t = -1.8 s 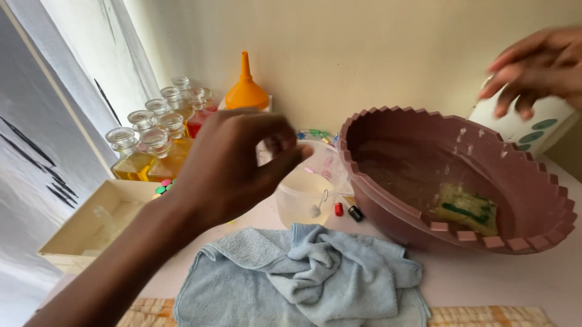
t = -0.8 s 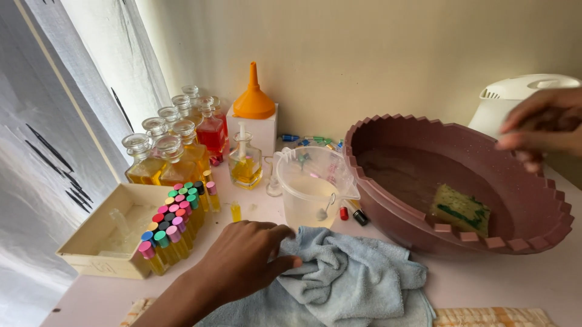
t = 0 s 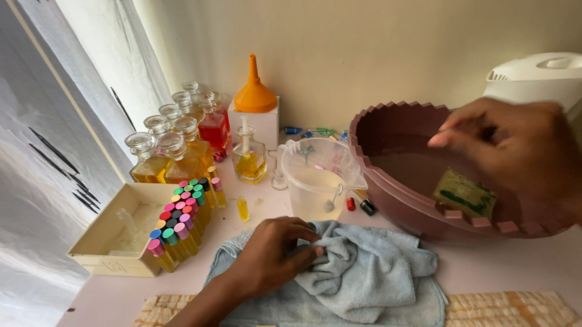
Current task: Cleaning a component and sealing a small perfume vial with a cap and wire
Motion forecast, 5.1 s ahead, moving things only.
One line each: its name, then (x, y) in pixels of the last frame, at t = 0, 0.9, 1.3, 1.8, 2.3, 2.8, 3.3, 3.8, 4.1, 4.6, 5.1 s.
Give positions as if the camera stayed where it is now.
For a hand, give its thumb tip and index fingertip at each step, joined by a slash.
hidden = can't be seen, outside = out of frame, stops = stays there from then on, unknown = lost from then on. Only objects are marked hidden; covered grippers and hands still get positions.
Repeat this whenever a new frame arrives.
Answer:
light blue towel: (335, 274) (342, 287) (345, 285) (348, 293) (346, 294) (345, 294) (351, 287) (352, 283) (353, 282) (349, 283) (353, 286)
left hand: (322, 250)/(320, 244) (338, 251)/(340, 239) (337, 255)/(339, 238) (336, 261)/(338, 266) (326, 248)/(341, 244) (332, 253)/(335, 255) (328, 241)/(341, 242) (334, 250)/(341, 252) (332, 252)/(331, 257) (324, 225)/(333, 234) (333, 241)/(333, 231)
right hand: (429, 141)/(442, 131) (345, 256)/(349, 247) (344, 252)/(351, 256) (347, 258)/(338, 220) (359, 261)/(340, 258) (344, 250)/(340, 253) (356, 251)/(356, 230) (366, 244)/(347, 235) (344, 255)/(337, 251) (351, 234)/(343, 233) (346, 246)/(336, 236)

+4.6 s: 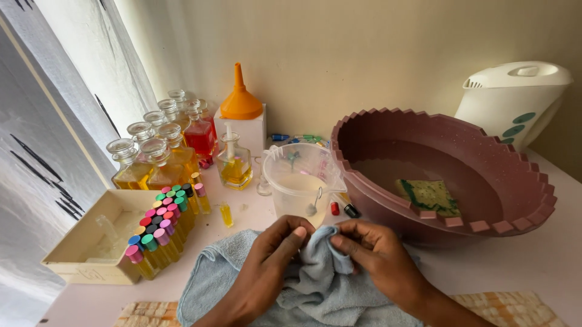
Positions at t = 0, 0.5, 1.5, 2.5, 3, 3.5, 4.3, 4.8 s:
left hand: (304, 230)/(313, 238) (313, 246)/(314, 236) (318, 245)/(316, 242) (321, 249)/(319, 249) (318, 245)/(312, 252) (316, 237)/(305, 248) (325, 245)/(324, 243) (325, 246)/(317, 241)
right hand: (332, 239)/(325, 238) (326, 251)/(318, 241) (324, 244)/(321, 244) (323, 240)/(331, 247) (324, 244)/(331, 252) (316, 256)/(314, 232) (325, 235)/(332, 245) (327, 233)/(320, 235)

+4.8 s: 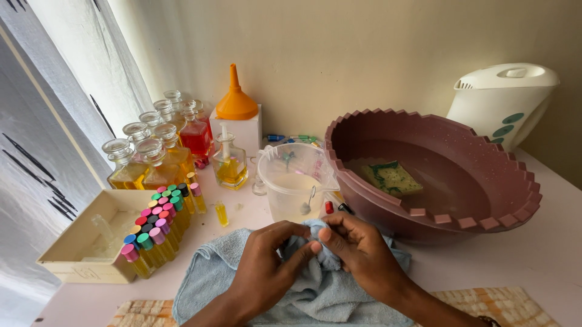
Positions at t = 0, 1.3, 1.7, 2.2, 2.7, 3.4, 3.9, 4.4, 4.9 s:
left hand: (319, 243)/(312, 238) (308, 246)/(298, 242) (294, 232)/(299, 227) (296, 234)/(296, 244) (294, 230)/(298, 236) (297, 235)/(310, 221) (298, 239)/(297, 228) (298, 240)/(296, 240) (292, 239)/(278, 258)
right hand: (322, 230)/(315, 232) (322, 201)/(326, 206) (300, 231)/(298, 226) (294, 241)/(298, 236) (300, 232)/(301, 232) (303, 232)/(299, 231) (303, 230)/(301, 229) (302, 235)/(299, 233) (297, 246)/(300, 246)

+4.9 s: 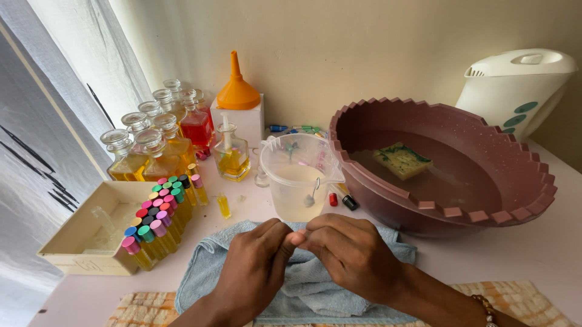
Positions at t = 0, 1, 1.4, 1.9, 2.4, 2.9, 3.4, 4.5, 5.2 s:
left hand: (295, 235)/(281, 254) (302, 226)/(299, 242) (298, 221)/(282, 256) (311, 229)/(307, 230) (307, 232)/(306, 224) (295, 226)/(296, 232) (299, 215)/(285, 253) (306, 216)/(303, 221) (306, 219)/(306, 241)
right hand: (301, 242)/(304, 242) (302, 231)/(303, 226) (307, 231)/(304, 231) (305, 228)/(310, 222) (310, 225)/(304, 222) (307, 227)/(306, 225) (305, 235)/(301, 231) (303, 223)/(319, 224) (303, 228)/(316, 227)

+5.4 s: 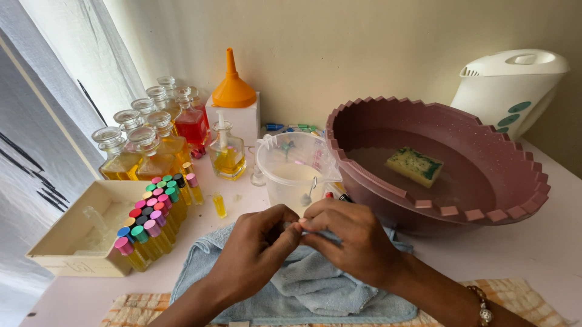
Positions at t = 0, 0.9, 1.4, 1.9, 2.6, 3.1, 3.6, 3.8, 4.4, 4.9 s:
left hand: (301, 226)/(297, 241) (294, 230)/(283, 241) (301, 214)/(304, 226) (297, 225)/(296, 239) (299, 225)/(298, 220) (297, 213)/(278, 250) (301, 221)/(299, 234) (296, 224)/(298, 237) (298, 219)/(284, 254) (308, 223)/(302, 221)
right hand: (295, 236)/(309, 230) (299, 232)/(300, 226) (306, 222)/(302, 218) (304, 228)/(303, 227) (307, 223)/(306, 221) (301, 233)/(304, 232) (306, 224)/(306, 221) (298, 235)/(301, 220) (302, 230)/(302, 228) (313, 216)/(313, 211)

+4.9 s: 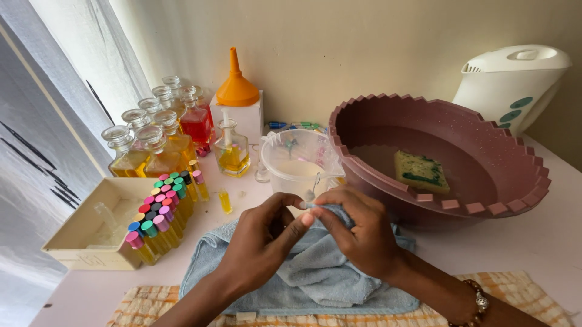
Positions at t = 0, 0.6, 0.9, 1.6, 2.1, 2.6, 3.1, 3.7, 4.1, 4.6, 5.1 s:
small clear plastic vial component: (306, 206) (317, 235) (301, 254) (310, 227) (295, 240) hidden hidden (306, 220) hidden hidden hidden
left hand: (312, 216)/(306, 215) (298, 248)/(282, 239) (284, 239)/(290, 221) (278, 233)/(286, 224) (291, 210)/(270, 235) (283, 233)/(308, 228) (285, 226)/(284, 239) (286, 221)/(277, 238) (292, 226)/(301, 228) (292, 224)/(282, 242) (294, 223)/(279, 244)
right hand: (317, 209)/(317, 205) (320, 237)/(322, 237) (302, 253)/(305, 252) (317, 228)/(320, 230) (300, 241)/(306, 243) (308, 226)/(311, 225) (308, 229)/(306, 223) (309, 225)/(310, 216) (309, 229)/(307, 223) (306, 234)/(306, 228) (307, 231)/(306, 224)

